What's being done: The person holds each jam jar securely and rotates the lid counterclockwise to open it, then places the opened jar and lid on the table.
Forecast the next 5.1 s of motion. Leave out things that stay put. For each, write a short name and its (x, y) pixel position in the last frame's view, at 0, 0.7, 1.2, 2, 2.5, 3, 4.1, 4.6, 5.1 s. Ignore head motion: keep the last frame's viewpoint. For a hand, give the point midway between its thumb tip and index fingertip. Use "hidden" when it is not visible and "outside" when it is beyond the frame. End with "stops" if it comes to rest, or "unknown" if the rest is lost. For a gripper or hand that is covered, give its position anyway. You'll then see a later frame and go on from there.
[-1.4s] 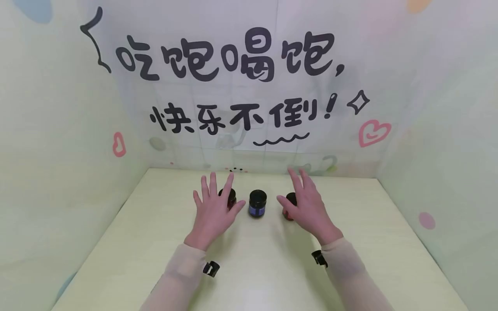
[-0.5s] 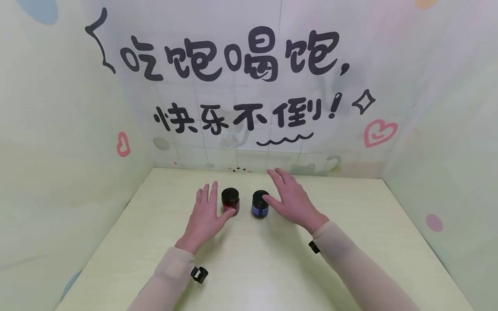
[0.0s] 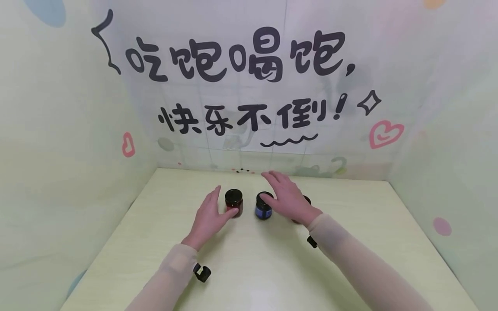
red jam jar with pink label: (234, 206) (234, 205) (233, 205) (234, 202) (240, 201) (244, 203) (251, 210) (252, 213) (257, 217)
black jar lid with white inside: (233, 196) (234, 196) (234, 196) (238, 194) (244, 193) (248, 195) (258, 201) (259, 205) (263, 205)
left hand: (221, 197) (230, 200) (231, 204) (233, 200) (237, 198) (241, 200) (249, 210) (253, 214) (256, 219)
right hand: (254, 184) (244, 187) (241, 188) (239, 187) (243, 185) (245, 185) (246, 196) (249, 199) (249, 201)

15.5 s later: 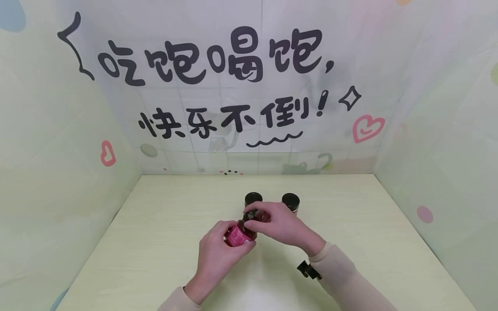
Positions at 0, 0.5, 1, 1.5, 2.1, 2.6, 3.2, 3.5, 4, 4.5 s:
red jam jar with pink label: (240, 234) (241, 234) (240, 235) (241, 236) (241, 237) (240, 236) (237, 234) (237, 233) (234, 233) (229, 233)
black jar lid with white inside: (251, 220) (251, 221) (251, 222) (252, 222) (253, 223) (253, 221) (255, 221) (257, 221) (261, 220) (265, 221)
left hand: (240, 234) (241, 235) (240, 235) (241, 236) (241, 235) (240, 233) (237, 233) (235, 233) (232, 232) (227, 232)
right hand: (237, 219) (239, 220) (238, 221) (239, 222) (241, 222) (243, 221) (244, 222) (245, 222) (249, 220) (252, 221)

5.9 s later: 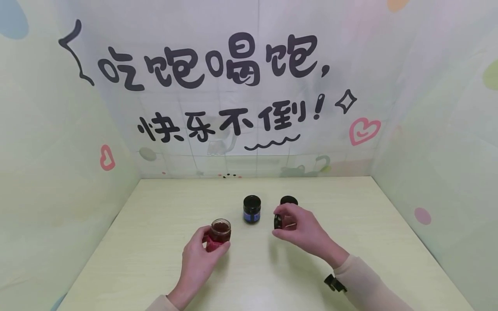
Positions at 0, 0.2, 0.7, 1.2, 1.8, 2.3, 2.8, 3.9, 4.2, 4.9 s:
red jam jar with pink label: (219, 236) (217, 235) (210, 235) (204, 234) (196, 234) (192, 233) (190, 234) stops
black jar lid with white inside: (278, 223) (281, 223) (292, 225) (303, 226) (313, 229) (318, 233) (321, 236) (322, 240) stops
left hand: (215, 235) (214, 234) (208, 234) (202, 234) (195, 232) (190, 233) (187, 233) stops
right hand: (267, 224) (271, 224) (281, 226) (292, 227) (305, 228) (312, 233) (318, 239) (318, 245) stops

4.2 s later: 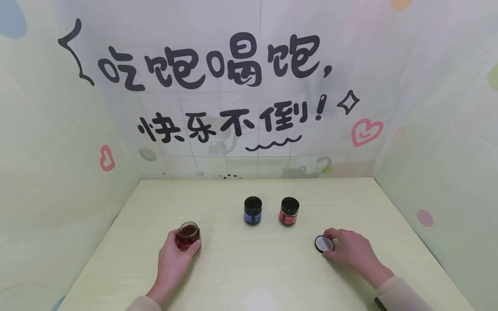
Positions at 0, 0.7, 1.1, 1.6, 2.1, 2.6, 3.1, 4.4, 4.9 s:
left hand: (185, 235) (185, 234) (184, 230) (185, 219) (190, 210) (196, 202) (205, 199) (233, 203) (238, 205)
right hand: (317, 246) (318, 247) (317, 247) (316, 232) (311, 218) (299, 207) (287, 198) (267, 192) (262, 194)

